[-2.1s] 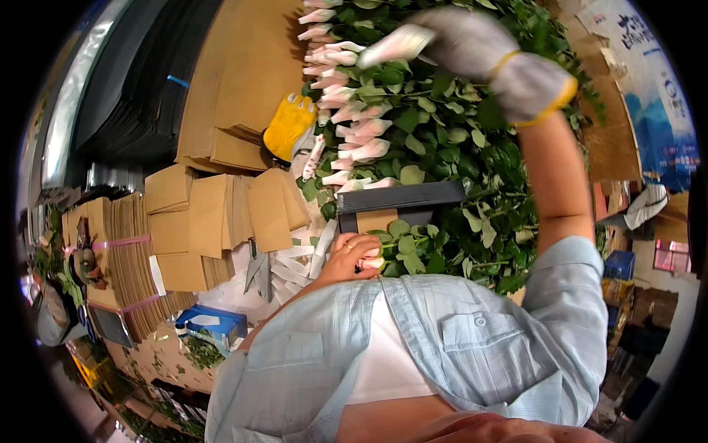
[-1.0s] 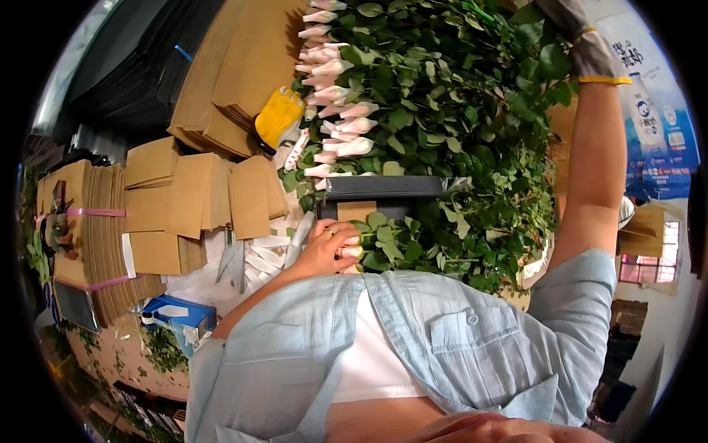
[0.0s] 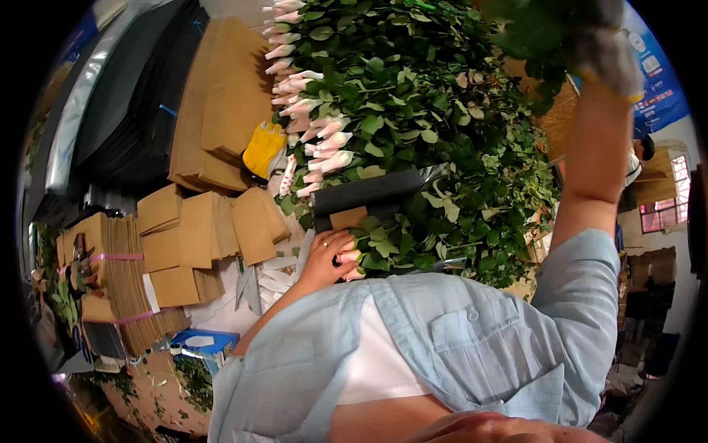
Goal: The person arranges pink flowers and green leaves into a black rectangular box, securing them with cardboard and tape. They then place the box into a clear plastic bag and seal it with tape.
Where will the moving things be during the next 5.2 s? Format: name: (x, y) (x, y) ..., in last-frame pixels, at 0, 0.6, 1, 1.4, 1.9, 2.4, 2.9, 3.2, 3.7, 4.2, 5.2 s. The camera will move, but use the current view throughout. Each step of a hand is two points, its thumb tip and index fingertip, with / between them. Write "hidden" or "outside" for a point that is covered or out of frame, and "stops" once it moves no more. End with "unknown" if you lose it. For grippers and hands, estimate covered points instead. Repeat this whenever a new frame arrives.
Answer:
pair of pink roses: (542, 28) (347, 225) (395, 88) (382, 208) (356, 232) (345, 220) (345, 225) (333, 226) (333, 226) (333, 226) (347, 220)
white mesh bud sleeve: hidden (321, 249) (294, 273) (305, 252) (305, 252) hidden hidden hidden hidden hidden hidden
left hand: (353, 265)/(351, 238) (299, 281)/(293, 287) (280, 305)/(273, 313) (357, 261)/(356, 242) (356, 264)/(354, 247) (349, 245)/(353, 224) (350, 256)/(353, 234) (340, 249)/(341, 223) (336, 246)/(336, 221) (335, 246)/(336, 221) (337, 256)/(332, 238)

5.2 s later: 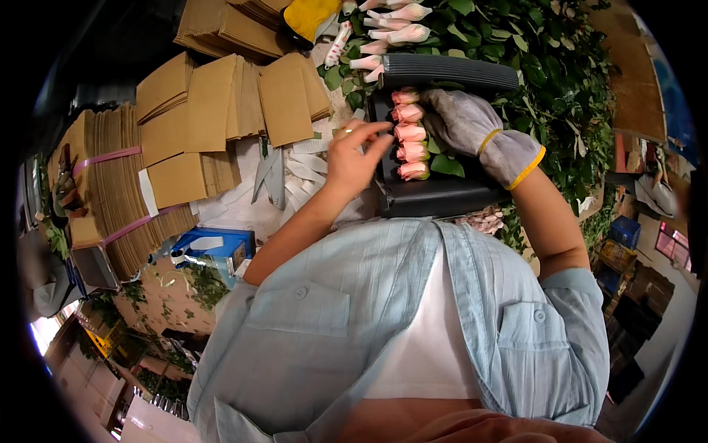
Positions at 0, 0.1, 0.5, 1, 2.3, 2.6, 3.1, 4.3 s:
black corrugated wrapper: (442, 138) (442, 138) (442, 138) (442, 138) (430, 140) (431, 136) (432, 127) (450, 117)
small brown cardboard insert: (285, 102) (285, 102) (285, 102) (285, 102) (285, 102) (284, 93) (510, 96) (419, 131)
left hand: (392, 146)/(389, 122) (410, 153)/(411, 124) (414, 165)/(412, 128) (412, 161)/(410, 123) (396, 88)/(389, 82) (394, 87)/(389, 75) (380, 84)/(370, 91) (414, 166)/(422, 141)
right hand: (430, 115)/(427, 101) (431, 115)/(428, 101) (431, 114)/(420, 98) (439, 113)/(426, 90) (388, 115)/(368, 98) (341, 87)/(309, 69) (519, 52)/(502, 53) (455, 108)/(454, 104)

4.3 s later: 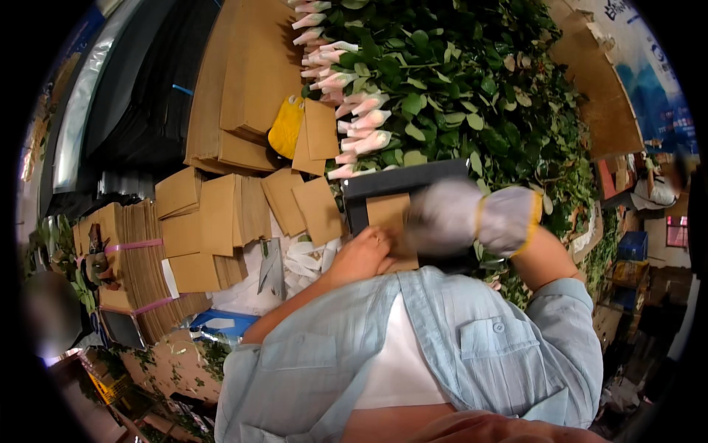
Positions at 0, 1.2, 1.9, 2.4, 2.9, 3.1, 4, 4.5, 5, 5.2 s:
bunch of pink roses: hidden outside (451, 26) (384, 105) (487, 11) (659, 104) (400, 271) (372, 230) (340, 238) (337, 238)
small brown cardboard insert: (391, 229) (396, 230) (397, 229) (392, 230) (384, 228) (391, 230) (381, 286) stops
white mesh bud sleeve: hidden hidden hidden hidden hidden hidden (388, 296) (351, 262) hidden hidden
white mesh bud sleeve: hidden hidden hidden hidden hidden hidden (438, 282) (418, 225) (368, 241) (370, 234)
white mesh bud sleeve: hidden hidden hidden hidden hidden hidden (378, 256) (336, 217) (301, 242) (307, 228)
left hand: (389, 259)/(395, 237) (392, 247)/(398, 243) (391, 247)/(397, 243) (389, 249)/(393, 246) (383, 249)/(387, 241) (388, 249)/(391, 242) (318, 319)/(305, 310) (315, 325)/(298, 315) (334, 345)/(331, 337) (308, 327)/(309, 309)
right hand: (413, 211)/(413, 205) outside (469, 25)/(463, 11) (421, 116)/(396, 79) (517, 49)/(511, 15) unknown

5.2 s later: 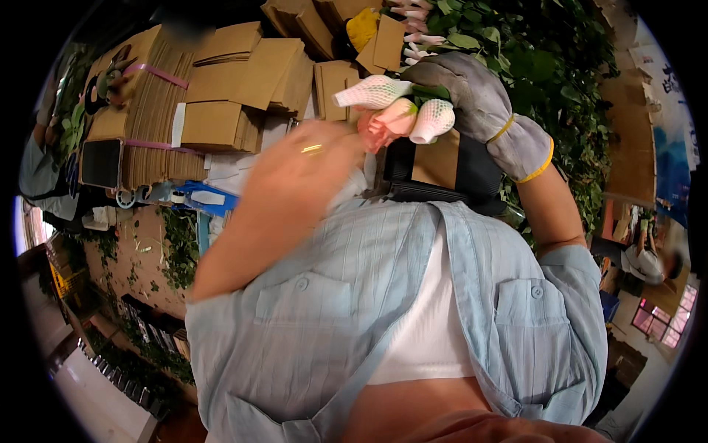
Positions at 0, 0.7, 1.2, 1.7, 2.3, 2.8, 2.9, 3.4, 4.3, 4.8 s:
bunch of pink roses: (398, 113) (437, 120) (442, 123) (446, 126) (433, 130) (432, 144) stops
small brown cardboard insert: (436, 158) (436, 158) (434, 148) (433, 174) hidden hidden hidden hidden hidden hidden
white mesh bud sleeve: (373, 92) (364, 140) hidden hidden hidden hidden hidden hidden hidden hidden
left hand: (355, 168)/(377, 136) (301, 148)/(308, 134) (419, 182)/(439, 164) (417, 185)/(429, 169) (415, 190)/(428, 176) (416, 186)/(430, 174) (416, 186)/(431, 174) (413, 187)/(433, 161) (417, 170)/(434, 152) (422, 155)/(432, 150)
right hand: (429, 102)/(414, 74) (463, 112)/(446, 79) (615, 222)/(615, 176) (514, 163)/(517, 133) (461, 151)/(463, 146) (453, 175)/(460, 168) (455, 169)/(458, 163) (454, 159)/(452, 146) (457, 142)/(450, 131) (458, 112)/(459, 101)

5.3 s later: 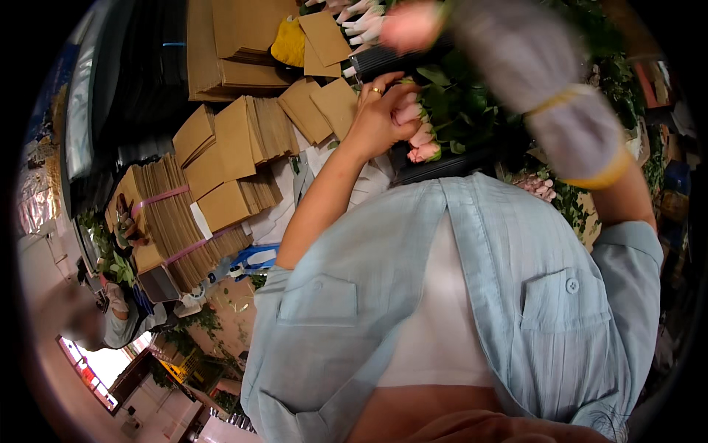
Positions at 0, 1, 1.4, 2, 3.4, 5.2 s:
small brown cardboard cover: (336, 106) (336, 106) (336, 106) (336, 106) (336, 106) (313, 120)
left hand: (412, 123)/(413, 89) (415, 128)/(410, 87) (419, 127)/(414, 87) (410, 132)/(397, 96) (411, 135)/(391, 103) (438, 137)/(422, 103)
right hand: (454, 53)/(449, 43) (441, 81)/(430, 71) (445, 99)/(440, 91) (460, 120)/(449, 107) (447, 96)/(432, 87) (300, 65)/(294, 60)

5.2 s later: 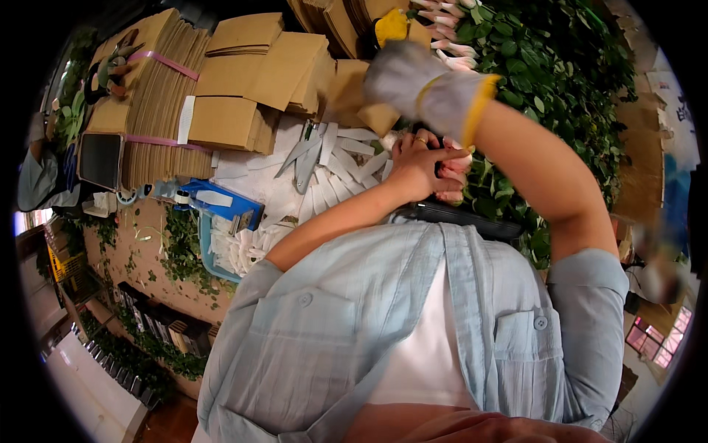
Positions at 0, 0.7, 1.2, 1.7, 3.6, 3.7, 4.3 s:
bunch of pink roses: (454, 168) (453, 132) hidden hidden hidden hidden hidden
black corrugated wrapper: (467, 188) (467, 188) (467, 188) (479, 184) (486, 171) (485, 169) (465, 167)
small brown cardboard cover: (371, 102) (467, 164) (461, 166) (461, 188) hidden hidden hidden
left hand: (456, 191)/(461, 157) (442, 180)/(449, 153) (449, 203)/(471, 168) (449, 190)/(477, 151) (437, 146)/(427, 123) (428, 145)/(412, 119) (394, 140)/(381, 123)
right hand: (408, 53)/(405, 45) (487, 156)/(477, 162) (509, 159)/(516, 152) (487, 160)/(487, 157) (456, 175)/(471, 132) (456, 174)/(470, 131) (457, 145)/(468, 122)

